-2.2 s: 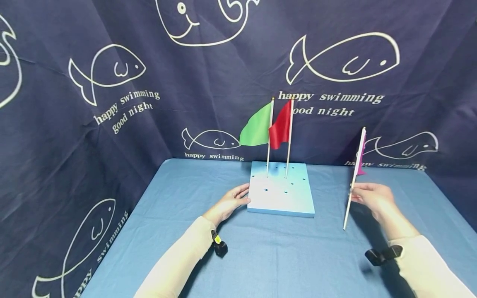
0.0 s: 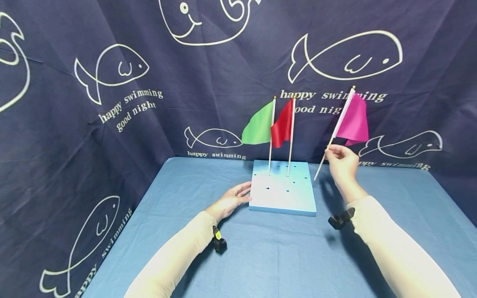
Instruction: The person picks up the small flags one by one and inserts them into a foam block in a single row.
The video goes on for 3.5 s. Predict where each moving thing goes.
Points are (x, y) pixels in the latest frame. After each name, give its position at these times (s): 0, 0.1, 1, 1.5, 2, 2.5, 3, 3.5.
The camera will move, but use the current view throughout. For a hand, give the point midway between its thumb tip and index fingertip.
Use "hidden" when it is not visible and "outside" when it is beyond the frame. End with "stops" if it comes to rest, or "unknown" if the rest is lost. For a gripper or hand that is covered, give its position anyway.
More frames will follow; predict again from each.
small magenta flag on a white stick: (344, 125) (342, 125) (333, 124) (329, 125) (325, 128) stops
right hand: (333, 148) (331, 148) (322, 146) (319, 148) (317, 151) (317, 154) (316, 156) (318, 158)

